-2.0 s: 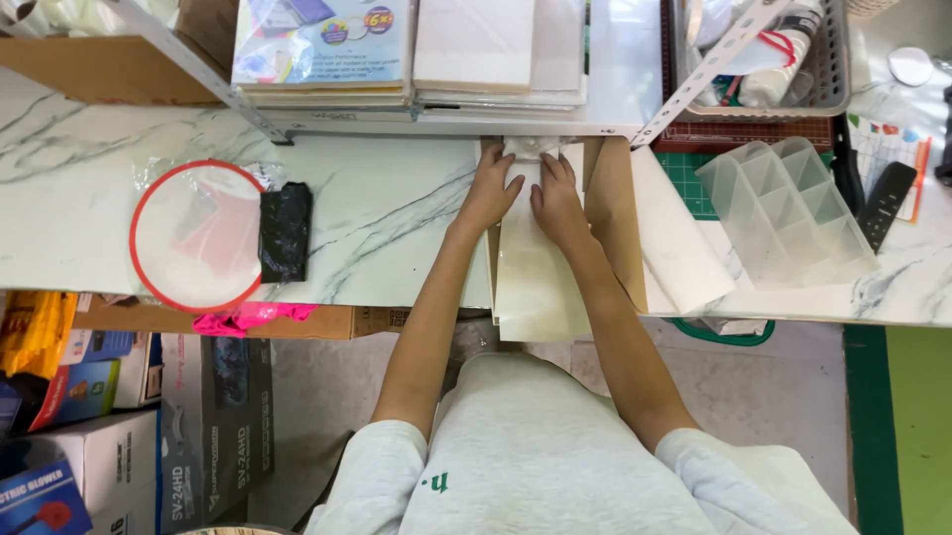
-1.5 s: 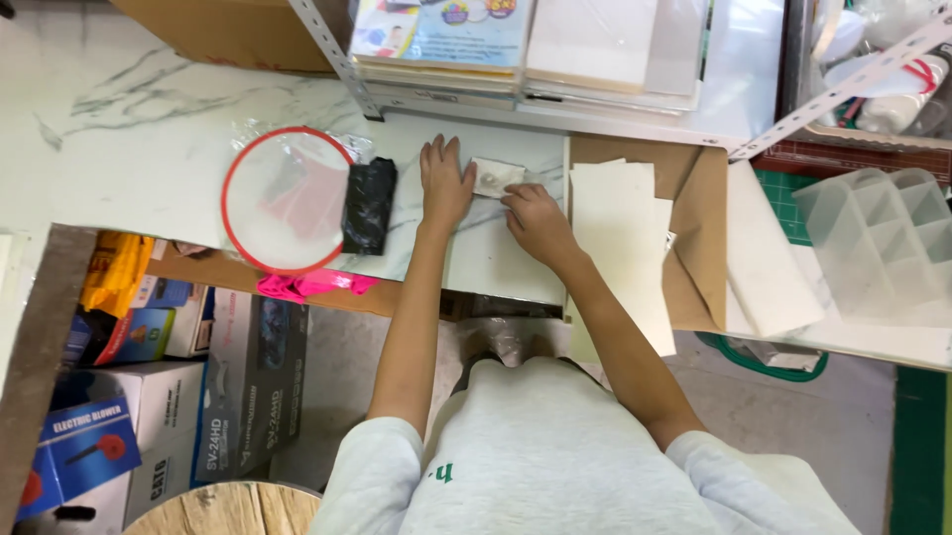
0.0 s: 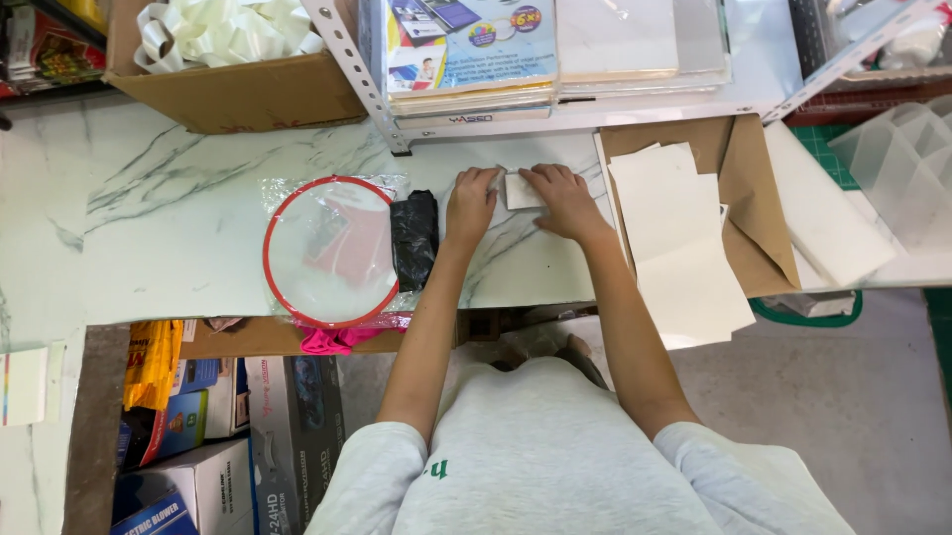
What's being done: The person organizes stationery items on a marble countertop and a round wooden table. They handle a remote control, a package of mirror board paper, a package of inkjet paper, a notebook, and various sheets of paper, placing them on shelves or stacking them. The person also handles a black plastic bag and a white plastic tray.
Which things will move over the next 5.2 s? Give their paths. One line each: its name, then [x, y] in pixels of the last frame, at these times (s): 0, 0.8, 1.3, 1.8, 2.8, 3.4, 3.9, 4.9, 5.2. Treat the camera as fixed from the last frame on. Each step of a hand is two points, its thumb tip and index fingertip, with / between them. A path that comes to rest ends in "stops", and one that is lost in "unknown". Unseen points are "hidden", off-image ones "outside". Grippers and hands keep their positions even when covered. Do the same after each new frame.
small white paper pad: [522, 190] [532, 201] [554, 209] [593, 223] [897, 115] [927, 21] [893, 36] stops
stack of long glossy cream sheets: [677, 245] [677, 245] [677, 245] [677, 245] [677, 245] [756, 222] [708, 222] [712, 211] [675, 223]
left hand: [495, 197]/[498, 171] [529, 212]/[532, 204] [542, 201]/[562, 193] [570, 196]/[592, 189] [830, 117]/[821, 107] [732, 156]/[740, 153] [667, 217]/[629, 200] [619, 222]/[597, 194] [624, 215]/[627, 215]
right hand: [537, 225]/[524, 173] [532, 232]/[557, 190] [577, 238]/[588, 213] [623, 248]/[635, 235] [927, 124]/outside [921, 47]/outside [718, 216]/[738, 185] [715, 192]/[713, 183] [692, 202]/[690, 189]

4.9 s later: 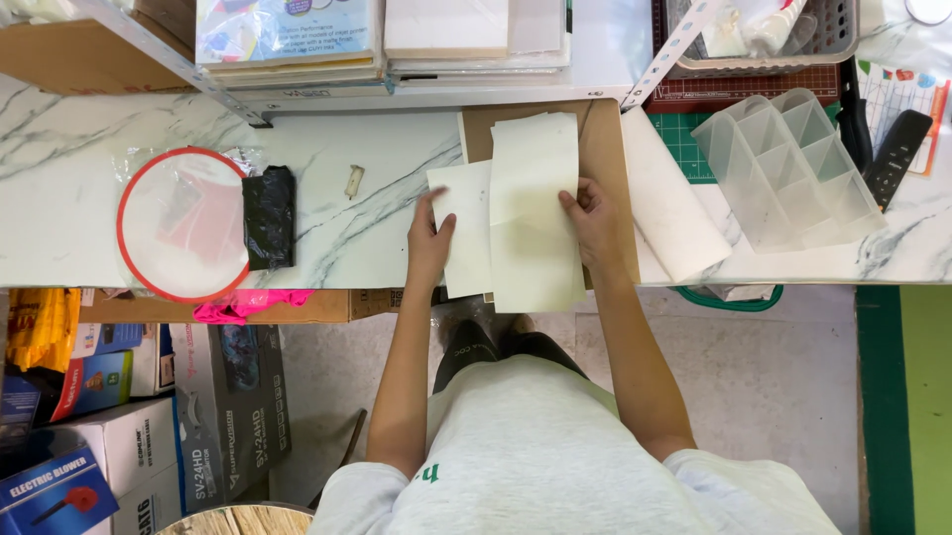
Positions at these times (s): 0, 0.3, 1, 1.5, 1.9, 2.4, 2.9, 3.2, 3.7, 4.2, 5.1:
stack of long glossy cream sheets: [535, 213] [503, 222] [494, 232] [462, 223] [443, 204] [442, 198] [435, 191] [434, 148] [447, 178] [435, 153] [465, 205]
left hand: [454, 218]/[436, 188] [461, 211]/[470, 212] [454, 222]/[441, 194] [411, 206]/[407, 177] [399, 186]/[401, 169] [398, 183]/[399, 168] [386, 186]/[386, 162] [377, 171]/[371, 139] [381, 156]/[373, 136] [340, 142]/[321, 114] [411, 163]/[400, 138]
right hand: [559, 192]/[562, 183] [532, 202]/[536, 188] [520, 215]/[516, 197] [479, 196]/[486, 173] [431, 211]/[453, 176] [428, 216]/[446, 190] [422, 206]/[438, 180] [422, 188]/[433, 168] [430, 165]/[474, 126] [429, 177]/[439, 157] [454, 174]/[463, 150]

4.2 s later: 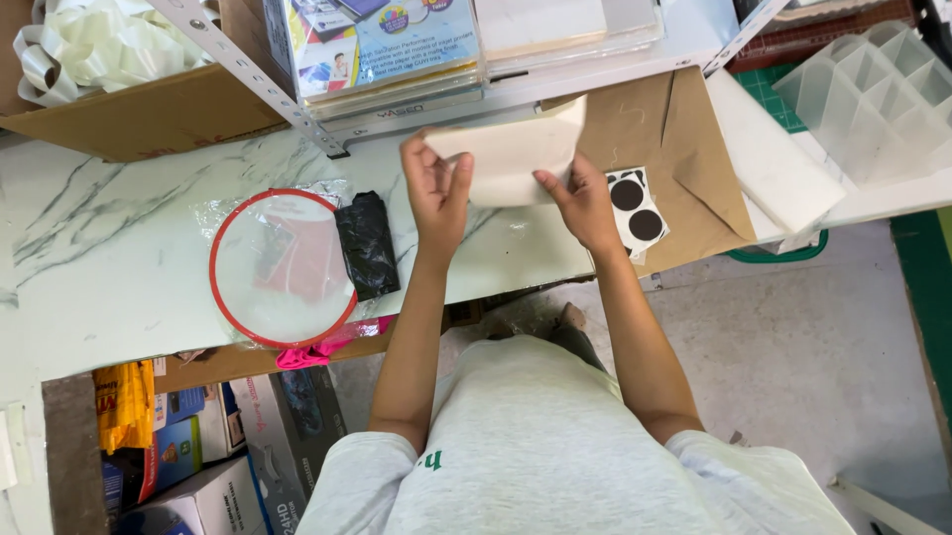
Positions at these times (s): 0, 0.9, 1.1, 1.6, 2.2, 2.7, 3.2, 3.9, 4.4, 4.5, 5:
stack of long glossy cream sheets: [506, 156] [556, 196] [559, 190] [570, 93] [574, 128] [538, 119] [539, 167] [493, 179] [529, 173] [542, 173] [636, 142]
left hand: [461, 159]/[438, 135] [530, 167]/[515, 145] [538, 159]/[518, 137] [526, 130]/[517, 130] [531, 142]/[520, 131] [509, 149]/[489, 144] [472, 170]/[479, 149] [433, 196]/[442, 171] [483, 185]/[472, 164] [490, 179]/[489, 158] [559, 144]/[560, 133]
right hand: [535, 178]/[539, 157] [575, 170]/[577, 145] [574, 174]/[577, 143] [588, 124]/[582, 114] [575, 124]/[566, 117] [567, 144]/[559, 123] [569, 171]/[549, 164] [576, 175]/[567, 171] [574, 175]/[571, 172] [588, 166]/[583, 162] [656, 147]/[659, 145]

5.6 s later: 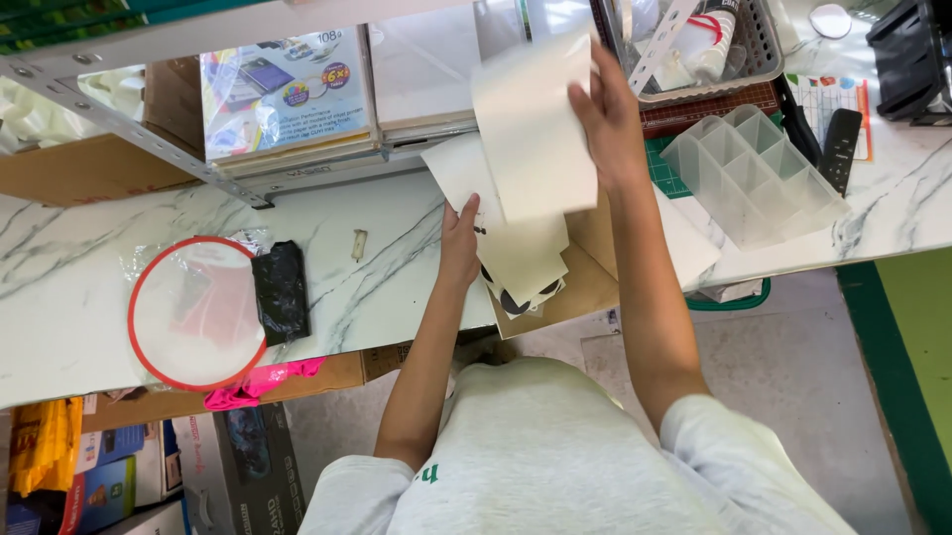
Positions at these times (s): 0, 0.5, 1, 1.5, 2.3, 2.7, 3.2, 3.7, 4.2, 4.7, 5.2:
stack of long glossy cream sheets: [535, 131] [591, 49] [582, 64] [577, 61] [591, 36] [598, 35] [598, 35] [598, 35] [598, 35] [598, 35] hidden
short glossy white sheet: [543, 245] [542, 183] [552, 179] [549, 182] [562, 192] [575, 181] [605, 137] [630, 159] [580, 133] [584, 160] [587, 45]
long white sheet with black marks: [488, 230] [503, 208] [513, 209] [509, 211] [517, 214] [524, 194] [547, 178] [545, 161] [539, 226] [551, 235] [538, 183]
left hand: [473, 199]/[472, 183] [488, 184]/[478, 164] [495, 181]/[493, 167] [495, 184]/[492, 173] [504, 191]/[503, 178] [515, 184]/[507, 163] [532, 156]/[517, 132] [521, 156]/[492, 113] [536, 157]/[542, 143] [545, 167]/[548, 146] [523, 162]/[529, 145]
right hand: [572, 90]/[586, 41] [626, 39]/outside [611, 49]/[610, 10] [609, 45]/[615, 12] [568, 108]/[572, 76] [584, 125]/[582, 105] [595, 206]/[596, 195] [640, 183]/[639, 154] [571, 220]/[557, 182] [620, 180]/[637, 153] [622, 65]/[626, 23]

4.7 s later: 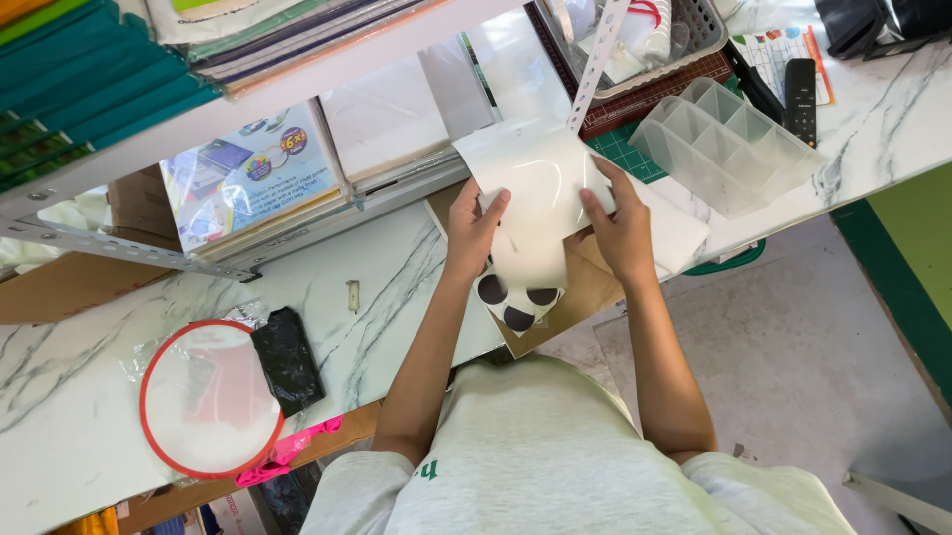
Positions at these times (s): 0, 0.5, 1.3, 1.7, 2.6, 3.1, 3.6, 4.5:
short glossy white sheet: [538, 181] [514, 70] [507, 50] [517, 51] [511, 45] [539, 52] [539, 52] hidden
long white sheet with black marks: [527, 256] [501, 207] [489, 207] [491, 217] [493, 222] [493, 142] [513, 126] [538, 84]
left hand: [504, 191]/[503, 168] [482, 190]/[485, 170] [476, 202]/[479, 178] [477, 202]/[480, 177] [476, 202]/[479, 177] [492, 155]/[475, 112] [502, 134]/[506, 121] [562, 168]/[547, 124]
right hand: [581, 190]/[592, 160] [555, 79]/[549, 39] [513, 86]/[510, 76] [517, 80]/[502, 69] [503, 88]/[491, 63] [528, 182]/[520, 151] [546, 200]/[565, 150] [569, 134]/[580, 133]

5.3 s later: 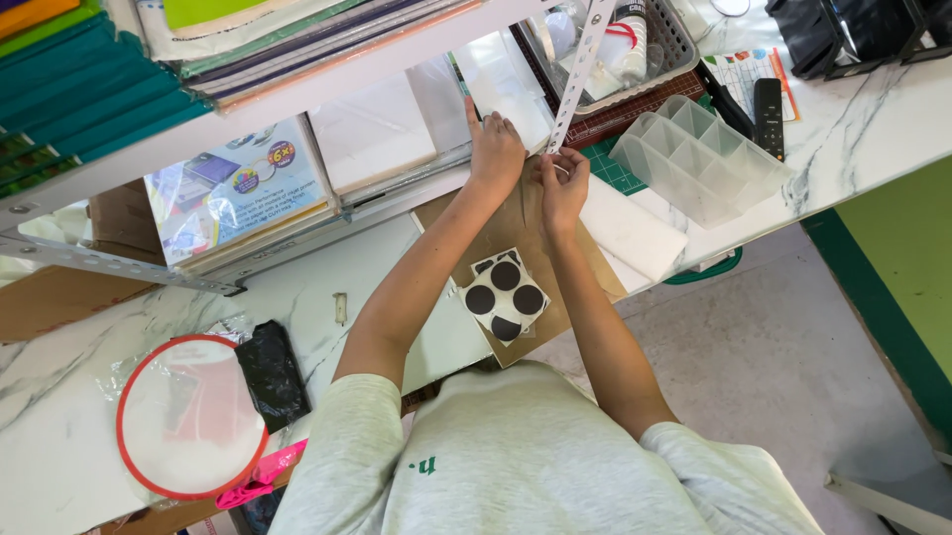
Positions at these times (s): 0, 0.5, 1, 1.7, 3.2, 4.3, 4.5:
long white sheet with black marks: [503, 86] [502, 101] [484, 141] stops
sheet of round black stickers: [504, 300] [504, 300] [502, 305] [478, 297] [526, 248] [473, 212] [466, 211]
sheet of rectangular black labels: [492, 262] [492, 262] [492, 262] [492, 317] [482, 276] [489, 245] [484, 244]
left hand: [523, 150]/[500, 117] [510, 152]/[503, 138] [496, 301]/[477, 263] [467, 304]/[441, 274] [453, 267]/[465, 265] [464, 239]/[454, 217] [456, 235]/[451, 217]
right hand: [547, 155]/[560, 149] [546, 186]/[552, 179] [519, 277]/[528, 263] [503, 277]/[501, 267] [556, 245]/[551, 233] [518, 234]/[508, 222] [512, 233]/[503, 219]

